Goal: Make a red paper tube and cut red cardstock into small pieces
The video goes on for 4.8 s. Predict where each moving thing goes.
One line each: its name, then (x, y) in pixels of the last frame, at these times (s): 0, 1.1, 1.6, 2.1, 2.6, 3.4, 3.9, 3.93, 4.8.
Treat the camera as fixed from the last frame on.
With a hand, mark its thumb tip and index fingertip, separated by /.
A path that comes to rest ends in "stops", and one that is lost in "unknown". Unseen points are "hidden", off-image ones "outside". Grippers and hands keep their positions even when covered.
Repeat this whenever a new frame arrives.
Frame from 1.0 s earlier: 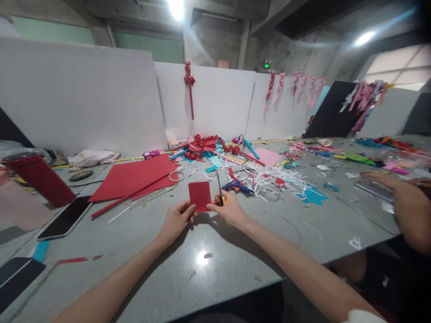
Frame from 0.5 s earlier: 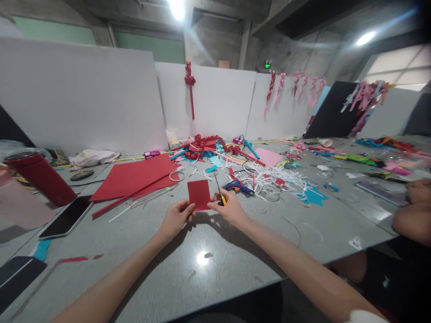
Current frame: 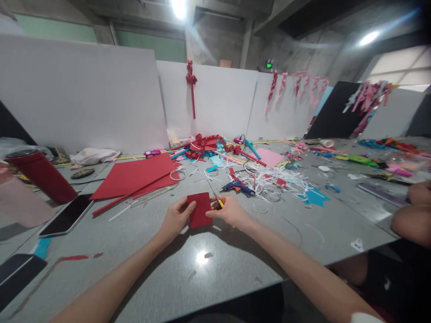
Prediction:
yellow utility knife: (220, 202) (222, 199) (213, 210) (211, 219) (212, 214) (211, 219) (206, 222) (206, 223) (204, 218)
small red cardstock piece: (199, 210) (201, 215) (185, 208) (186, 213) (190, 210) (193, 209) (195, 208) stops
left hand: (196, 203)/(200, 203) (197, 205)/(199, 199) (178, 201)/(181, 194) (178, 209)/(193, 203) (185, 207)/(192, 201) (192, 209)/(193, 199) (193, 203)/(198, 203) (194, 203)/(198, 201) (199, 205)/(197, 194)
right hand: (205, 215)/(206, 204) (209, 200)/(209, 201) (208, 217)/(207, 208) (211, 223)/(205, 220) (211, 217)/(209, 211) (215, 223)/(206, 215) (210, 228)/(208, 222) (211, 228)/(208, 223) (207, 222)/(208, 220)

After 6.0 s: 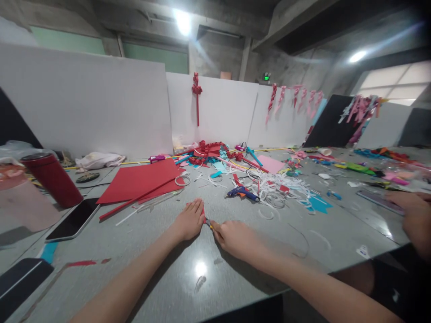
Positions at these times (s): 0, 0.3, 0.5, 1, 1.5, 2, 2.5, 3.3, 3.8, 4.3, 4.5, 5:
yellow utility knife: (212, 227) (215, 228) (212, 223) (209, 217) (209, 213) (207, 204) (207, 206) (212, 207) (211, 206) (211, 206) (211, 206) hidden
small red cardstock piece: (203, 216) (203, 216) (203, 217) (203, 215) (204, 216) (202, 213) (202, 214) (195, 221) (188, 228) (185, 232) (185, 230) (207, 212)
left hand: (203, 216)/(204, 203) (204, 216)/(203, 204) (204, 216)/(203, 204) (204, 216)/(203, 204) (204, 216)/(203, 204) (203, 216)/(202, 203) (204, 216)/(202, 202) (196, 221)/(198, 211) (191, 227)/(193, 217) (189, 229)/(191, 217) (188, 227)/(189, 220) (203, 206)/(200, 204)
right hand: (216, 231)/(214, 227) (219, 233)/(218, 229) (215, 226)/(215, 224) (212, 219)/(212, 217) (211, 214)/(211, 213) (211, 211)/(211, 209) (211, 212)/(210, 206) (211, 218)/(214, 212) (210, 219)/(213, 212) (210, 220)/(213, 212) (210, 220)/(213, 212) (215, 203)/(213, 208)

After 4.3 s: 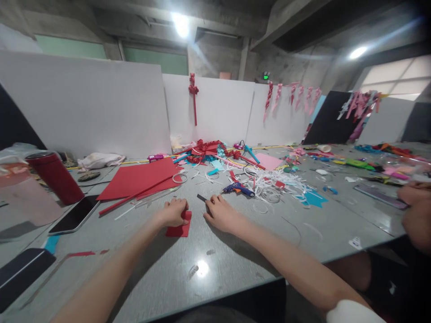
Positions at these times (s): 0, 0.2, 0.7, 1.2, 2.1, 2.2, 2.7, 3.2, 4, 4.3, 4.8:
small red cardstock piece: (181, 225) (181, 223) (202, 206) (200, 204) (197, 205) (197, 204) (196, 205) (197, 206) (202, 208) stops
left hand: (185, 223)/(187, 211) (184, 221)/(185, 214) (197, 200)/(195, 198) (196, 197)/(194, 198) (193, 195)/(194, 202) (192, 195)/(195, 202) (192, 196)/(198, 202) (194, 195)/(195, 203) (198, 199)/(197, 201) stops
right hand: (205, 213)/(208, 206) (205, 213)/(208, 206) (209, 197)/(208, 202) (207, 199)/(204, 201) (205, 202)/(201, 201) (205, 202)/(201, 201) (205, 203)/(200, 202) (205, 203)/(201, 201) (207, 200)/(207, 202) (207, 199)/(209, 203) (206, 199)/(210, 207)

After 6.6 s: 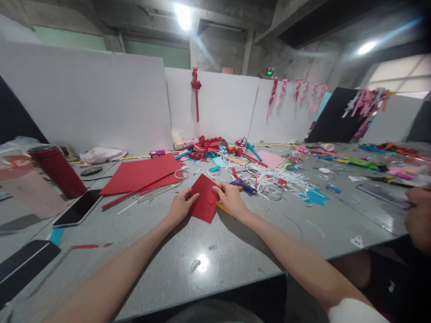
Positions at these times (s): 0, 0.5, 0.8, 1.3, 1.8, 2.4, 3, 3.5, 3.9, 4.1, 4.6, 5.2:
small red cardstock piece: (205, 196) (205, 194) (205, 192) (214, 181) (207, 188) (206, 188) (210, 182) (203, 192) stops
left hand: (199, 194)/(195, 199) (198, 194)/(198, 197) (198, 194)/(197, 198) (198, 196)/(198, 189) (195, 189)/(198, 198) (195, 192)/(193, 199) (189, 197)/(188, 203) (189, 190)/(192, 188) (195, 191)/(197, 192) (196, 191)/(197, 191) (196, 190)/(197, 190) (192, 188)/(193, 188)
right hand: (214, 187)/(217, 194) (215, 186)/(218, 195) (216, 184)/(220, 193) (221, 178)/(227, 191) (213, 184)/(222, 196) (215, 185)/(218, 196) (218, 182)/(217, 187) (212, 190)/(212, 194) (209, 194)/(209, 189) (203, 207)/(205, 183) (205, 202)/(203, 187) (205, 199)/(204, 187)

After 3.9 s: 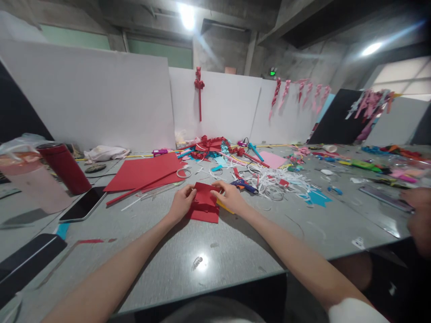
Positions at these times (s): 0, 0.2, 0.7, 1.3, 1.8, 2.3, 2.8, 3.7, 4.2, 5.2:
white tape roll: (183, 173) (183, 173) (183, 173) (183, 173) (183, 173) (183, 173) (183, 173) (183, 173) (182, 173) (205, 195)
left hand: (198, 190)/(200, 191) (198, 189)/(199, 190) (199, 189)/(199, 188) (194, 186)/(196, 187) (185, 186)/(186, 181) (199, 190)/(200, 182) (201, 190)/(199, 181) (197, 188)/(194, 182) (199, 191)/(197, 194) (196, 186)/(203, 191)
right hand: (211, 193)/(211, 188) (205, 206)/(207, 182) (207, 200)/(205, 185) (207, 197)/(206, 186) (208, 197)/(207, 186) (208, 196)/(207, 188) (209, 196)/(205, 189) (204, 190)/(201, 184) (177, 175)/(179, 172) (211, 207)/(206, 209)

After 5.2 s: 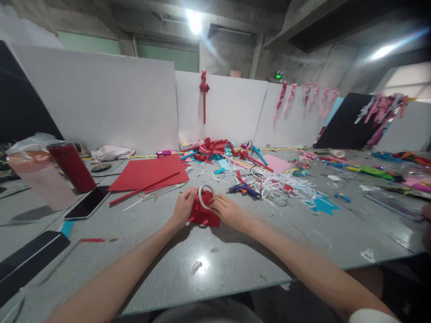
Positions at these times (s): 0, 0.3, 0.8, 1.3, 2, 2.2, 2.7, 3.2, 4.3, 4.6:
small red cardstock piece: (200, 201) (203, 203) (208, 194) (207, 198) (203, 202) (202, 202) (203, 204) (202, 208) (204, 208) (206, 207)
white tape roll: (207, 197) (212, 194) (217, 195) (217, 190) (211, 198) (211, 198) (212, 196) (215, 195) (218, 194) (214, 196)
left hand: (198, 189)/(205, 193) (211, 200)/(212, 201) (216, 211)/(221, 209) (205, 193)/(208, 194) (205, 194)/(207, 195) (206, 194)/(207, 196) (207, 195)/(208, 197) (206, 192)/(208, 197) (213, 200)/(211, 201) (217, 206)/(217, 206)
right hand: (213, 210)/(207, 212) (215, 206)/(211, 204) (220, 194)/(218, 198) (223, 197)/(217, 198) (220, 204)/(210, 198) (219, 206)/(209, 195) (220, 202)/(211, 195) (224, 190)/(222, 187) (224, 190)/(221, 189) (221, 194)/(215, 198)

